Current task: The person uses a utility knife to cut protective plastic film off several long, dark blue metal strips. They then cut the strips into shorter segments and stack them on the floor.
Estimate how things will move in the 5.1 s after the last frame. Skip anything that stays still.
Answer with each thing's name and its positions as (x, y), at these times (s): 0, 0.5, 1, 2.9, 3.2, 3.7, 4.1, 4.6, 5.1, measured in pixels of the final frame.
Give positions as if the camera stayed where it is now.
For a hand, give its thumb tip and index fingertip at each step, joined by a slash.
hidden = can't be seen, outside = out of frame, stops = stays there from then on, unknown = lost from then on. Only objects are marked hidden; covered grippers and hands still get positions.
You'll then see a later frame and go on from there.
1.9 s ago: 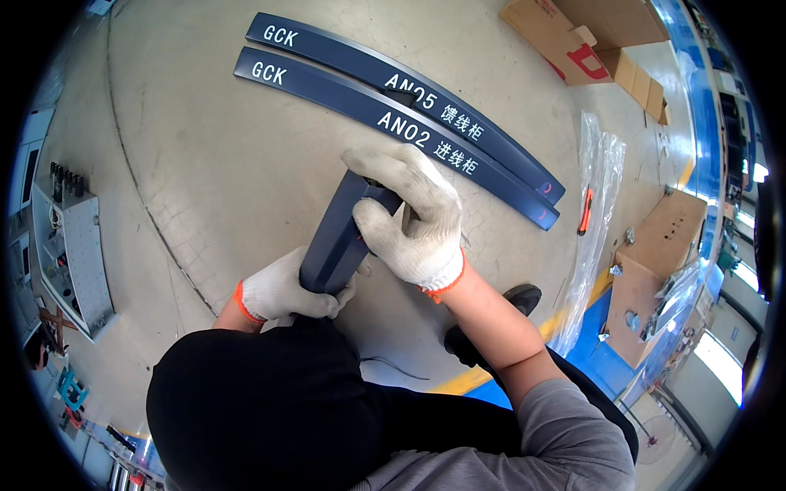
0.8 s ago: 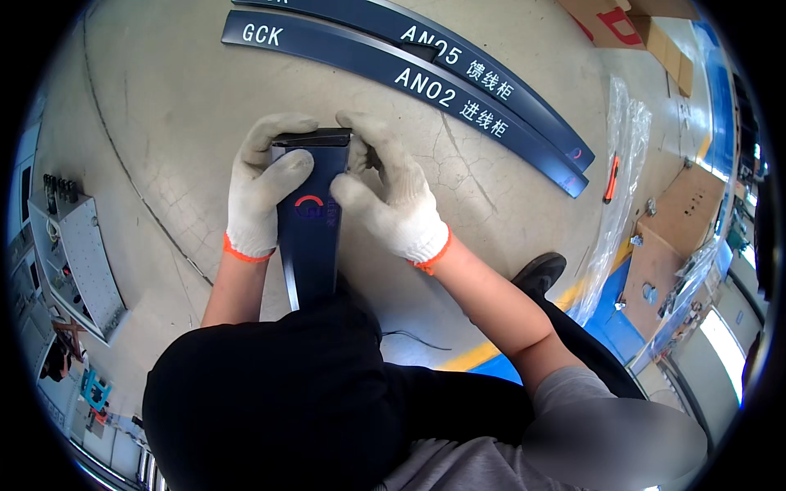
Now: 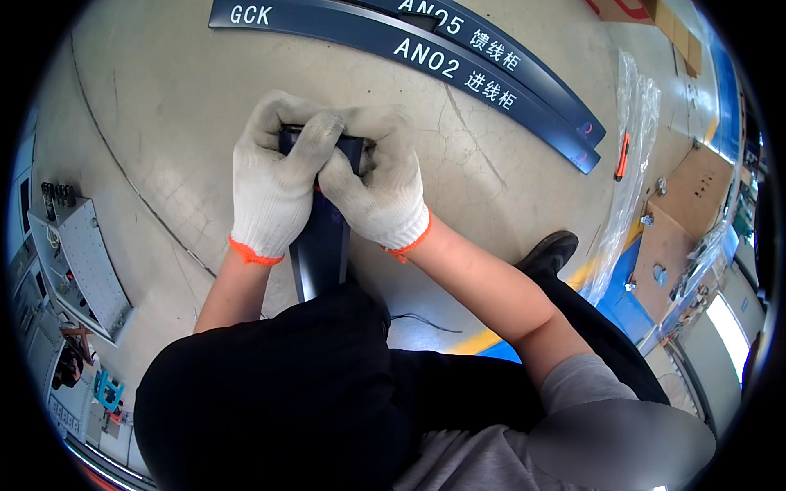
dark blue metal strip labeled AN01: (321, 245) (319, 232) (330, 217) (223, 278) (226, 272) (156, 295) (84, 273) (52, 254) hidden
left hand: (329, 120)/(325, 126) (266, 105)/(298, 107) (348, 223)/(323, 197) (248, 368)/(242, 344) (228, 358)/(214, 330) (196, 472)/(180, 434) (85, 329)/(67, 239) (49, 262)/(41, 162) unknown
right hand: (319, 162)/(332, 131) (311, 159)/(335, 111) (334, 114)/(353, 78) (264, 127)/(211, 88) (295, 126)/(268, 99) (268, 144)/(259, 108) (255, 201)/(248, 162) (284, 217)/(270, 141) unknown

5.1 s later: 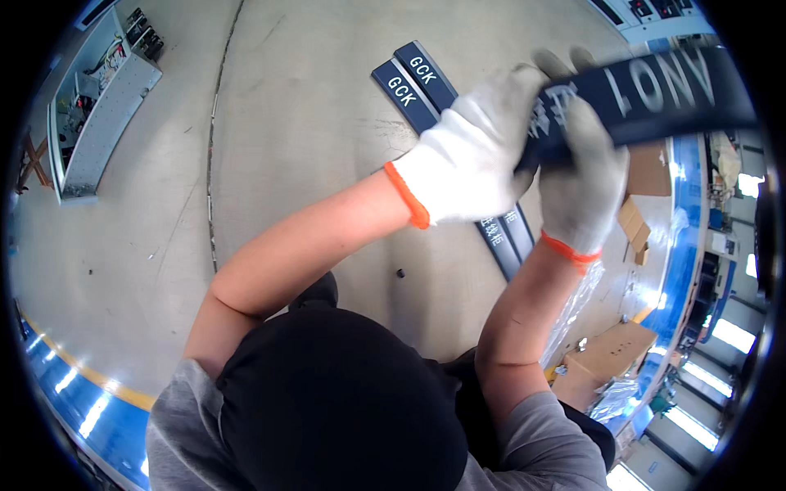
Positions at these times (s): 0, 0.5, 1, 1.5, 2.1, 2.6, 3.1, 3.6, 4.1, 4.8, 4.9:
dark blue metal strip labeled AN01: (602, 108) (705, 246) (592, 183) (679, 249) (545, 116) (695, 194) (699, 215) (606, 152) (599, 196) (589, 191) (589, 192)
left hand: (532, 162)/(539, 85) (623, 214)/(637, 162) (470, 196)/(472, 158) (452, 323)/(454, 315) (426, 304)/(423, 295) (422, 275)/(420, 272) (413, 276)/(411, 275) (412, 258)/(411, 252) (428, 209)/(444, 159) (387, 180)/(415, 151) (385, 176)/(410, 146)

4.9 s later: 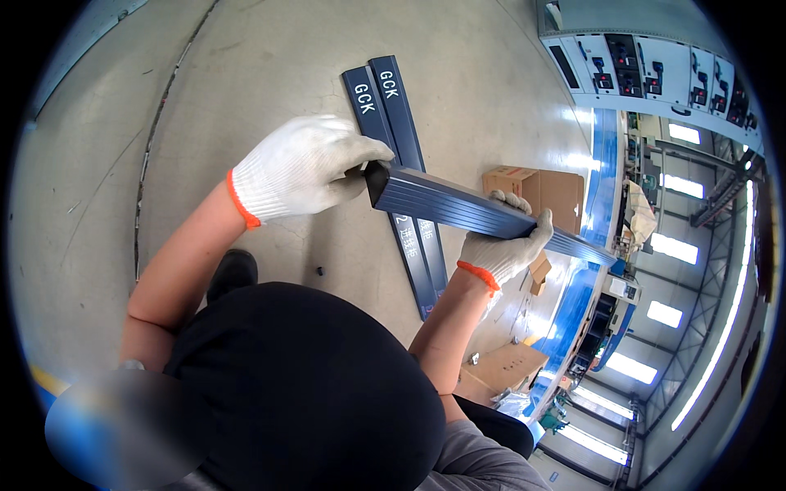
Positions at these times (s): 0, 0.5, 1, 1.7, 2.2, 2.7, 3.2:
dark blue metal strip labeled AN01: (522, 226) (538, 233) (543, 203) (373, 195) (307, 149) (301, 171) (288, 188)
black plastic end cap: hidden hidden hidden hidden (408, 189) (381, 189) (422, 199)
left hand: (350, 176)/(383, 156) (346, 194)/(384, 142) (304, 171)/(326, 134) (339, 204)/(378, 162) (293, 166)/(307, 119) (289, 183)/(306, 143) (275, 203)/(293, 161)
right hand: (550, 215)/(529, 208) (555, 230)/(548, 207) (535, 215)/(546, 174) (397, 206)/(405, 181) (406, 190)/(418, 185) (383, 188)/(388, 185) (425, 204)/(424, 194)

